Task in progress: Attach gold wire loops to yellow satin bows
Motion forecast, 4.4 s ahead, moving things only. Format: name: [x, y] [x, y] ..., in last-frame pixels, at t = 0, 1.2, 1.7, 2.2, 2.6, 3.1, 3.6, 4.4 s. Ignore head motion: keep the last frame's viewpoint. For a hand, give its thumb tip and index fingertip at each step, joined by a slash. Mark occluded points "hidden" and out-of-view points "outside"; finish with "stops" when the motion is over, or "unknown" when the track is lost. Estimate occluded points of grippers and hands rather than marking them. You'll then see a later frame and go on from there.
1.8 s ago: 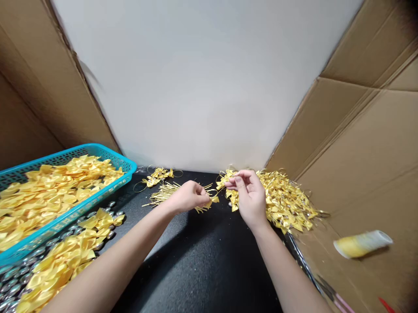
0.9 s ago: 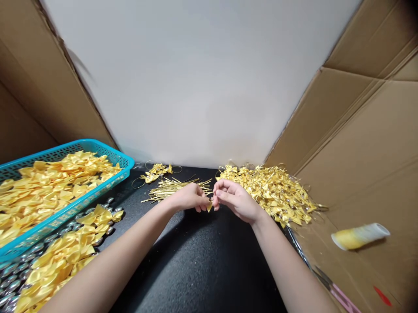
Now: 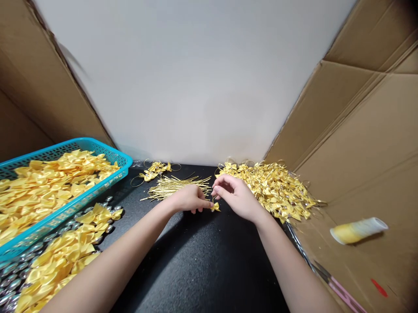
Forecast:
yellow satin bow with gold cord and bell: [215, 207] [213, 202] [211, 201] [210, 201] [213, 197] stops
left hand: [215, 206]/[203, 212] [220, 192]/[219, 194] [219, 190]/[216, 198] [213, 190]/[212, 199] [213, 190]/[213, 196] [213, 188]/[215, 189] [213, 190]/[211, 185] [212, 192]/[211, 195]

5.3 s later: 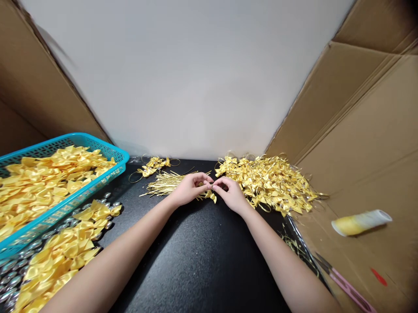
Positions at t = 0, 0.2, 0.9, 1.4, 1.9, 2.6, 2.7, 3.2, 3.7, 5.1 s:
left hand: [214, 186]/[212, 184] [214, 186]/[212, 184] [211, 190]/[210, 191] [203, 190]/[212, 186] [213, 190]/[212, 191] [214, 191]/[214, 187] [212, 187]/[214, 185] [212, 195]/[212, 194] [214, 192]/[212, 195] [201, 196]/[202, 196]
right hand: [214, 187]/[213, 189] [213, 186]/[212, 187] [218, 182]/[217, 185] [219, 181]/[218, 184] [219, 180]/[218, 184] [224, 177]/[222, 180] [223, 177]/[221, 180] [222, 177]/[220, 180] [222, 177]/[221, 180] [216, 180]/[215, 184]

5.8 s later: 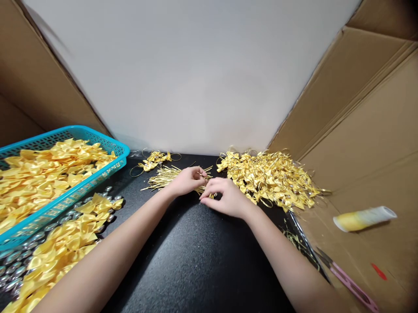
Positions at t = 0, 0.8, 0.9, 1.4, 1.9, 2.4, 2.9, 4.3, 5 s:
yellow satin bow with gold cord and bell: [212, 194] [216, 200] [212, 199] [217, 200] [218, 199] [218, 199] [216, 205] [215, 202] [214, 201]
left hand: [206, 183]/[206, 179] [216, 190]/[214, 186] [213, 189]/[212, 185] [210, 206]/[211, 206] [213, 207]/[214, 205] [214, 201]/[214, 203] [214, 200]/[214, 195] [211, 216]/[206, 225] [211, 217]/[208, 224]
right hand: [203, 199]/[201, 203] [217, 187]/[210, 180] [217, 186]/[213, 184] [220, 187]/[215, 186] [223, 188]/[219, 189] [215, 188]/[217, 195] [217, 198]/[218, 202] [217, 207]/[215, 212] [215, 208]/[214, 212]

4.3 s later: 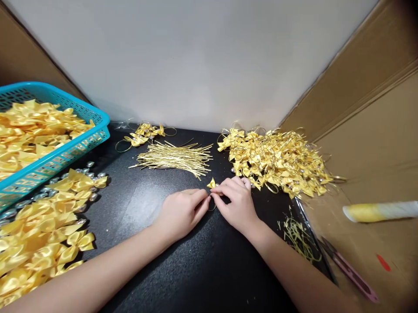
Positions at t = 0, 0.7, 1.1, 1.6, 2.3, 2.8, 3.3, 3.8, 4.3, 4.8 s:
yellow satin bow with gold cord and bell: [212, 185] [212, 184] [211, 183] [211, 183] [211, 182] [211, 183] [211, 185] [212, 191] stops
pink thread snips: [344, 264] [344, 264] [344, 264] [344, 264] [344, 264] [344, 264] [344, 264] [355, 265] [362, 252] [229, 189]
left hand: [208, 199]/[202, 208] [208, 201]/[204, 207] [211, 199]/[206, 206] [209, 200]/[204, 210] [211, 205]/[204, 217] [212, 206]/[205, 218] [209, 204]/[202, 216] [211, 200]/[207, 210] [205, 190]/[206, 201] [203, 187]/[205, 199]
right hand: [214, 191]/[212, 195] [213, 191]/[211, 195] [214, 193]/[212, 197] [214, 192]/[212, 196] [215, 190]/[214, 196] [216, 190]/[214, 196] [281, 195]/[279, 192] [347, 268]/[346, 263] [369, 253]/[358, 246] [224, 190]/[227, 191]

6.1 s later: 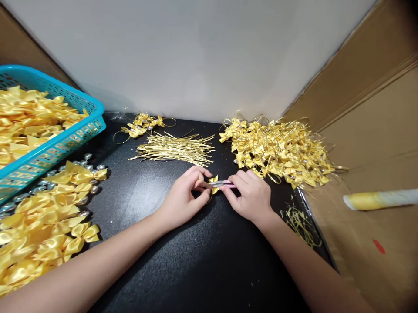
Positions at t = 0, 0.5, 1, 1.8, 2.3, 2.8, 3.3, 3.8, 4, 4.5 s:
yellow satin bow with gold cord and bell: [214, 184] [217, 186] [216, 184] [216, 188] [216, 190] [216, 188] [215, 193] [215, 197] [214, 194] [213, 183]
pink thread snips: [225, 184] [237, 178] [228, 192] [234, 195] [236, 194] [231, 200] [238, 198] [240, 198] [242, 196] [227, 201]
left hand: [211, 190]/[200, 196] [210, 189]/[199, 195] [209, 191]/[207, 193] [204, 184]/[201, 192] [213, 192]/[208, 194] [212, 192]/[206, 202] [210, 189]/[203, 204] [214, 195]/[209, 188] [211, 193]/[209, 189] [209, 190]/[211, 187]
right hand: [222, 185]/[230, 188] [230, 178]/[235, 179] [214, 196]/[225, 198] [223, 194]/[233, 200] [222, 195]/[231, 200] [221, 195]/[228, 203] [223, 192]/[235, 202] [225, 191]/[235, 204] [227, 188]/[236, 201] [226, 208]/[223, 206]

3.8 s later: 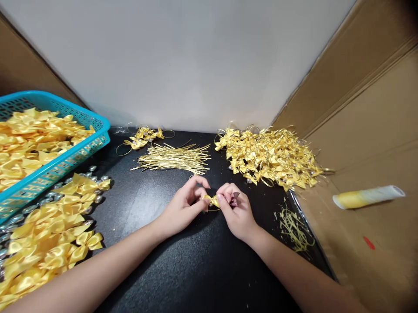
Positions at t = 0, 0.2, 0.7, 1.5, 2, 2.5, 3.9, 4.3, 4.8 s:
yellow satin bow with gold cord and bell: [212, 201] [211, 198] [210, 189] [206, 183] [206, 183] [207, 184] [209, 190] stops
pink thread snips: [234, 200] [236, 198] [222, 203] [222, 198] [224, 197] stops
left hand: [210, 199]/[206, 193] [208, 197]/[206, 194] [207, 195]/[208, 192] [204, 189]/[204, 190] [203, 190]/[203, 190] [203, 192]/[204, 192] [207, 193]/[206, 195] stops
right hand: [221, 195]/[230, 207] [223, 193]/[231, 204] [221, 210]/[219, 209] [217, 200]/[214, 196] [218, 200]/[216, 197] [217, 199]/[214, 198] [218, 198]/[215, 198] stops

